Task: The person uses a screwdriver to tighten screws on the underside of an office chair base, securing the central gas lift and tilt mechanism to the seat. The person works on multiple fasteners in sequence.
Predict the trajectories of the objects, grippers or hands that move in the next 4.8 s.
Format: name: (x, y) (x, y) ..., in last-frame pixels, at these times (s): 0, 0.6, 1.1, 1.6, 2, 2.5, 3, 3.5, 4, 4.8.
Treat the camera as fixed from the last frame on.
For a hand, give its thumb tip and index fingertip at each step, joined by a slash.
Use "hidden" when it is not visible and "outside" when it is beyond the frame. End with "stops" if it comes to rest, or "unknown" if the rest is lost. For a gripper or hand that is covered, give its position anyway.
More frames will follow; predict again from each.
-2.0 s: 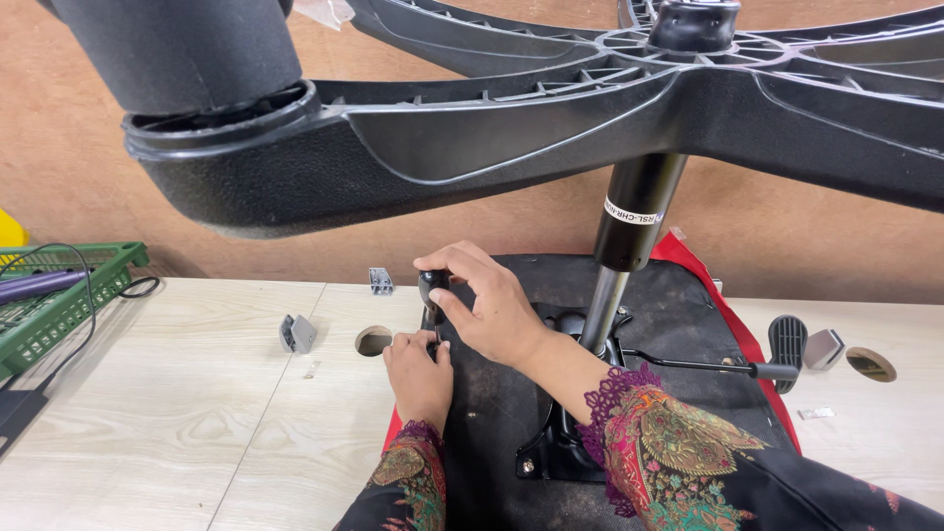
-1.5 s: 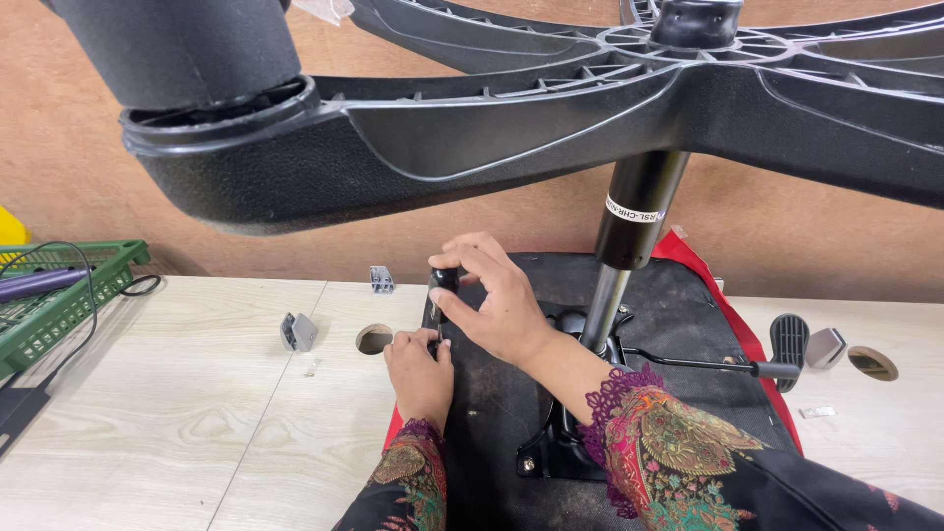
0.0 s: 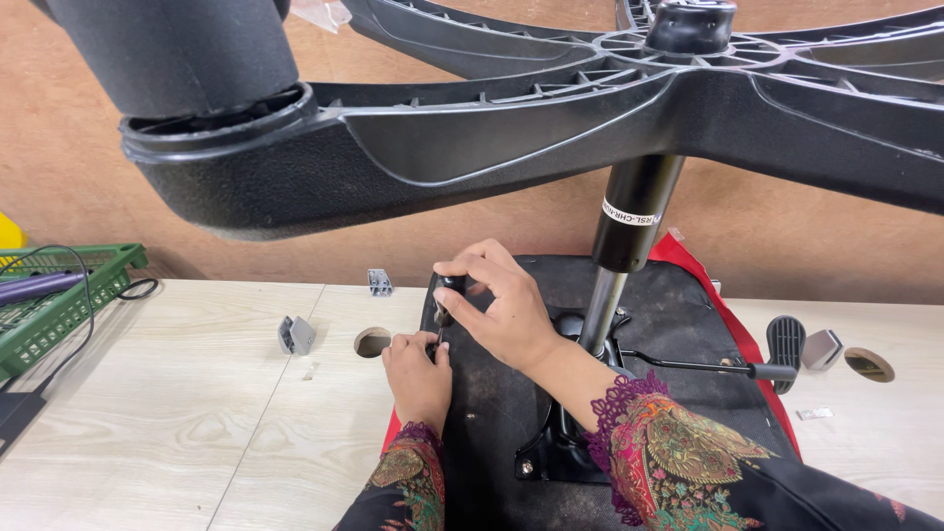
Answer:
right hand: (443, 294)/(438, 269) (425, 299)/(426, 276) (437, 301)/(423, 270) (430, 303)/(434, 273) (440, 300)/(428, 268) (430, 302)/(430, 272) (429, 297)/(425, 271) (439, 301)/(421, 271) (423, 309)/(430, 281) (420, 309)/(426, 280)

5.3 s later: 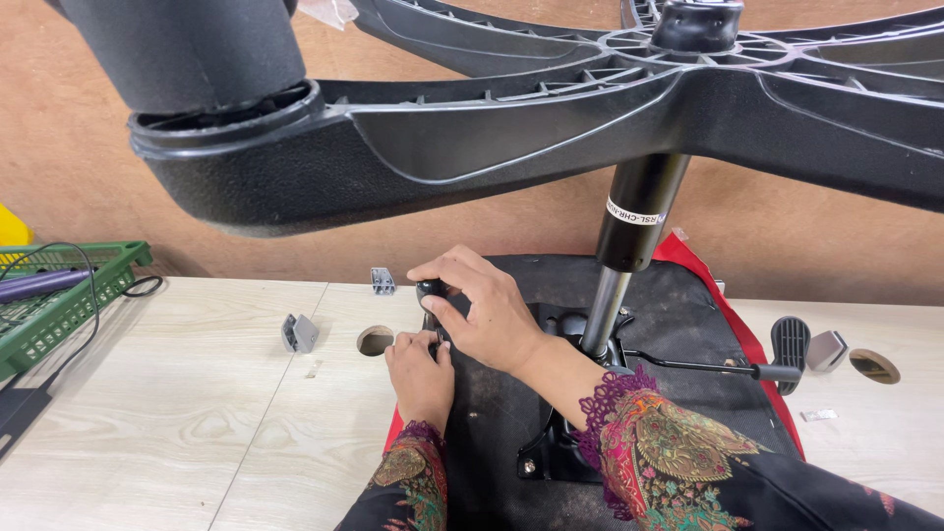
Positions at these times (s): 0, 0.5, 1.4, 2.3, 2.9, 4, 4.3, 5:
right hand: (431, 303)/(416, 278) (432, 302)/(423, 272) (440, 303)/(422, 271) (439, 306)/(423, 271) (421, 304)/(435, 270) (448, 287)/(444, 249) (442, 289)/(430, 251) (438, 286)/(431, 249)

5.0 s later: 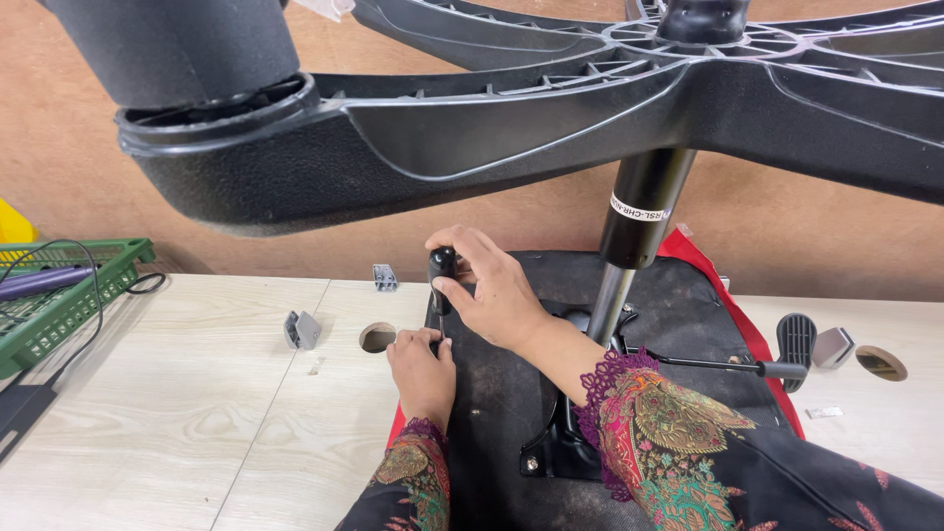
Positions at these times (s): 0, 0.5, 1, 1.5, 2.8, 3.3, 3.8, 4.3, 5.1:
black-handled screwdriver: (441, 285) (447, 289) (439, 292) (430, 292) (509, 341) (710, 416) (728, 448) (716, 412) (697, 368)
left hand: (446, 342)/(439, 340) (446, 342)/(439, 340) (446, 342)/(441, 340) (446, 344)/(440, 336) (468, 359)/(447, 335) (483, 375)/(456, 345) (493, 384)/(472, 358) (499, 391)/(479, 363) (501, 394)/(480, 366)
right hand: (439, 283)/(432, 246) (437, 285)/(444, 250) (444, 294)/(427, 258) (430, 302)/(421, 262) (509, 352)/(530, 325) (723, 452)/(759, 446) (732, 482)/(754, 473) (711, 435)/(719, 428) (680, 415)/(676, 390)

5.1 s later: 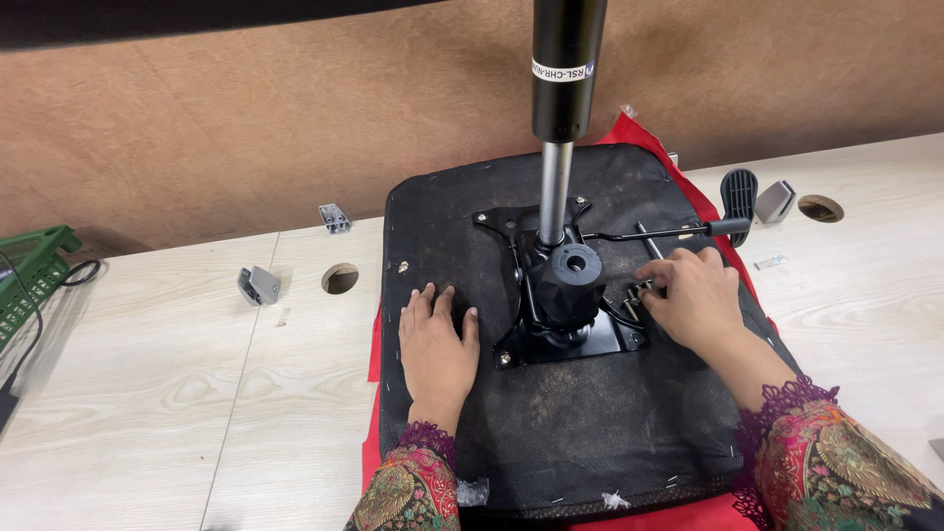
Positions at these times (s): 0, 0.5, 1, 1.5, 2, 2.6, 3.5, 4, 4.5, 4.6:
black-handled screwdriver: (655, 254) (655, 254) (655, 254) (655, 254) (655, 254) (655, 254) (742, 253) (875, 207) (846, 217) (839, 217)
small metal screw: (646, 285) (639, 290) (656, 266) (733, 274) (737, 301) hidden hidden (742, 299) stops
left hand: (470, 310)/(446, 289) (470, 310)/(446, 290) (468, 303)/(451, 289) (695, 331)/(670, 340) (724, 354)/(703, 355) (703, 330)/(687, 321) (680, 317)/(673, 302) (742, 313)/(726, 292) (734, 304)/(727, 302) (735, 305)/(727, 302)
right hand: (644, 299)/(638, 277) (644, 299)/(635, 290) (655, 268)/(653, 259) (735, 281)/(733, 267) (742, 305)/(736, 291) (702, 312)/(718, 300) (799, 245)/(787, 257) (941, 159)/(923, 168) (894, 176)/(881, 177) (880, 181)/(871, 183)

